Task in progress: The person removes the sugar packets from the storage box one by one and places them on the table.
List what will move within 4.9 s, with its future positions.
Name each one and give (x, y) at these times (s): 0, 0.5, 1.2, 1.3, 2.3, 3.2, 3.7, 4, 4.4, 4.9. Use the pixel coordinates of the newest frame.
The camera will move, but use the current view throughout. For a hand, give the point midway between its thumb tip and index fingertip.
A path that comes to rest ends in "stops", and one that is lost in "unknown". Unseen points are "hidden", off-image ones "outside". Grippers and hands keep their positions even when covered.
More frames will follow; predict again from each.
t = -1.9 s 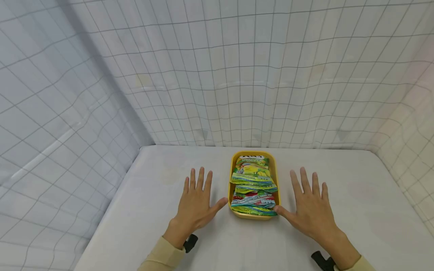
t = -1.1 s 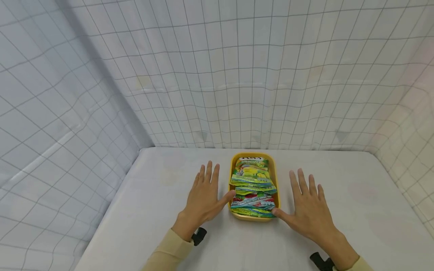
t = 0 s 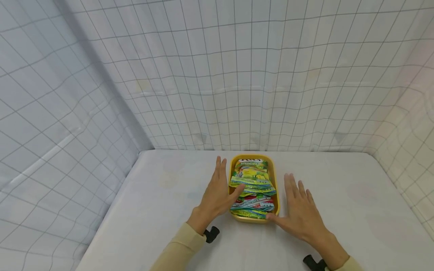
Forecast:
left hand: (228, 171) (233, 171) (240, 170) (241, 170) (243, 170) (241, 174) (243, 178) (243, 175) (243, 175) (241, 172)
right hand: (269, 194) (267, 198) (263, 201) stops

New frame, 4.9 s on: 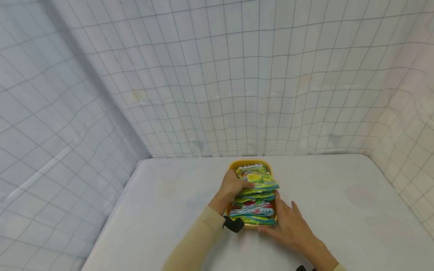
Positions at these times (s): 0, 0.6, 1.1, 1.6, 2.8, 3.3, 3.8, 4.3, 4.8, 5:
green and yellow Fox's candy packet: (256, 178) (256, 177) (254, 177) (251, 179) (228, 174) (220, 175) (212, 175) (207, 177) (209, 182) (210, 183)
left hand: (238, 177) (235, 173) (235, 173) (233, 174) (208, 170) (200, 171) (193, 171) (188, 173) (191, 177) (192, 178)

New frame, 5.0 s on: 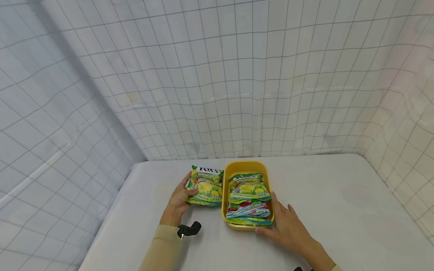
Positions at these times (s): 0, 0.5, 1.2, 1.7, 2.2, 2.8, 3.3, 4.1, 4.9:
left hand: (188, 181) (190, 184) (187, 179) (183, 179) (184, 173) (194, 169) (202, 168) (217, 174) (225, 179)

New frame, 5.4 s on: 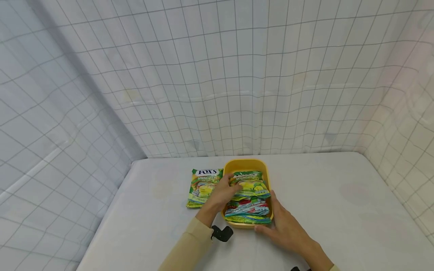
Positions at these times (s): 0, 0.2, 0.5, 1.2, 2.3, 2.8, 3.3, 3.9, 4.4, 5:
green and yellow Fox's candy packet: (249, 185) (249, 185) (249, 184) (249, 184) (250, 182) (250, 182) (248, 185) (246, 184) (239, 183) (226, 184)
left hand: (231, 179) (232, 180) (233, 181) (234, 180) (235, 178) (236, 178) (235, 181) (231, 182) (224, 181) (211, 182)

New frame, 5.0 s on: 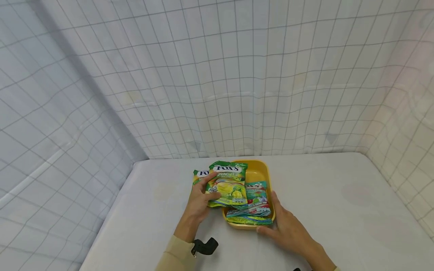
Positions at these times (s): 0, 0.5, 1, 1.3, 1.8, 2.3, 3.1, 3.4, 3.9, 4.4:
green and yellow Fox's candy packet: (227, 184) (216, 183) (205, 183) (199, 180) (188, 178) (181, 180) (172, 185) (171, 187) (173, 189) (176, 189)
left hand: (213, 183) (202, 182) (191, 181) (184, 180) (174, 178) (166, 181) (158, 185) (156, 186) (158, 188) (162, 188)

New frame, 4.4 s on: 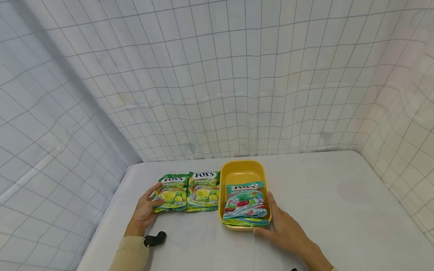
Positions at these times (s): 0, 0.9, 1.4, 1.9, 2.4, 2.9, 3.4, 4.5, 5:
left hand: (157, 191) (153, 189) (149, 181) (156, 177) (162, 175) (170, 174) (179, 173) (207, 180) (215, 185)

